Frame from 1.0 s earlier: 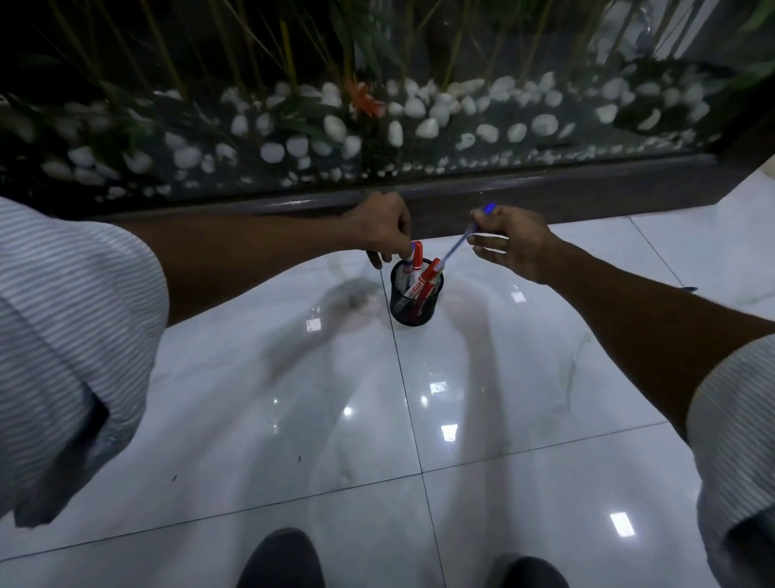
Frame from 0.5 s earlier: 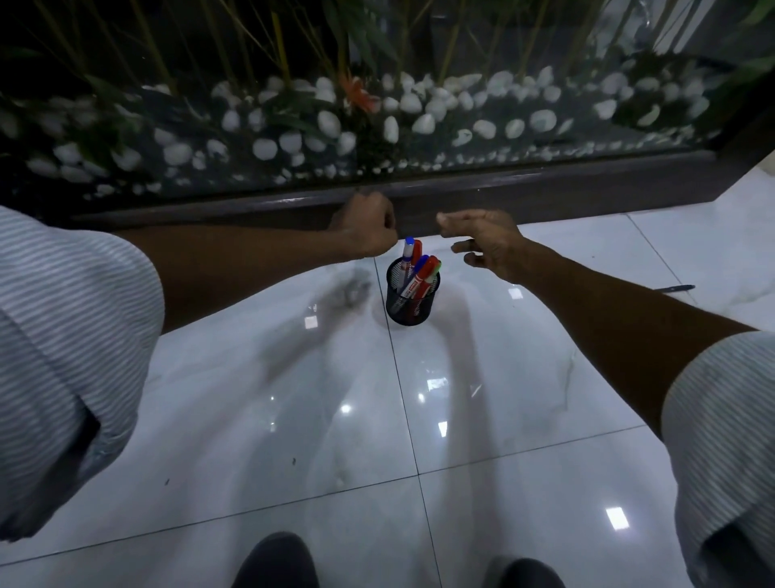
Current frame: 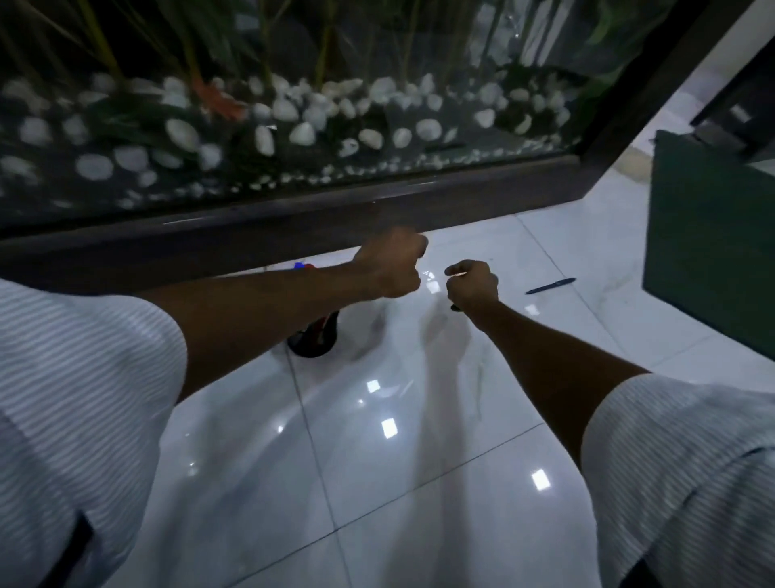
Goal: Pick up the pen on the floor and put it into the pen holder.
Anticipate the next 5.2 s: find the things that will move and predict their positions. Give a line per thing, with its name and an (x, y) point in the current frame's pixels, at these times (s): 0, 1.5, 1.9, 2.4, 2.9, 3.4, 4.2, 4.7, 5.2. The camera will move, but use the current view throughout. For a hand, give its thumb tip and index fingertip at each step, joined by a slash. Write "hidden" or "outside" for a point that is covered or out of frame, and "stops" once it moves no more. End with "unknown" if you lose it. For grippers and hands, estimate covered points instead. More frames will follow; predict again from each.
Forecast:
black mesh pen holder: (312, 336) (312, 336) (312, 336) (315, 332) (277, 185) hidden hidden hidden hidden
blue-capped pen: (299, 267) (299, 267) (299, 267) (306, 275) (257, 165) hidden hidden hidden hidden
slim black pen: (551, 286) (419, 266) (327, 273) hidden hidden hidden hidden hidden hidden
red-capped marker: (312, 276) (312, 276) (313, 277) (314, 278) (262, 147) hidden hidden hidden hidden
left hand: (404, 273)/(413, 256) (377, 278)/(389, 242) (251, 290)/(232, 234) (333, 341)/(302, 281) (304, 206)/(252, 156) unknown
right hand: (454, 284)/(447, 275) (408, 281)/(405, 275) (317, 282)/(315, 274) (343, 259)/(345, 260) (360, 190)/(357, 188) unknown

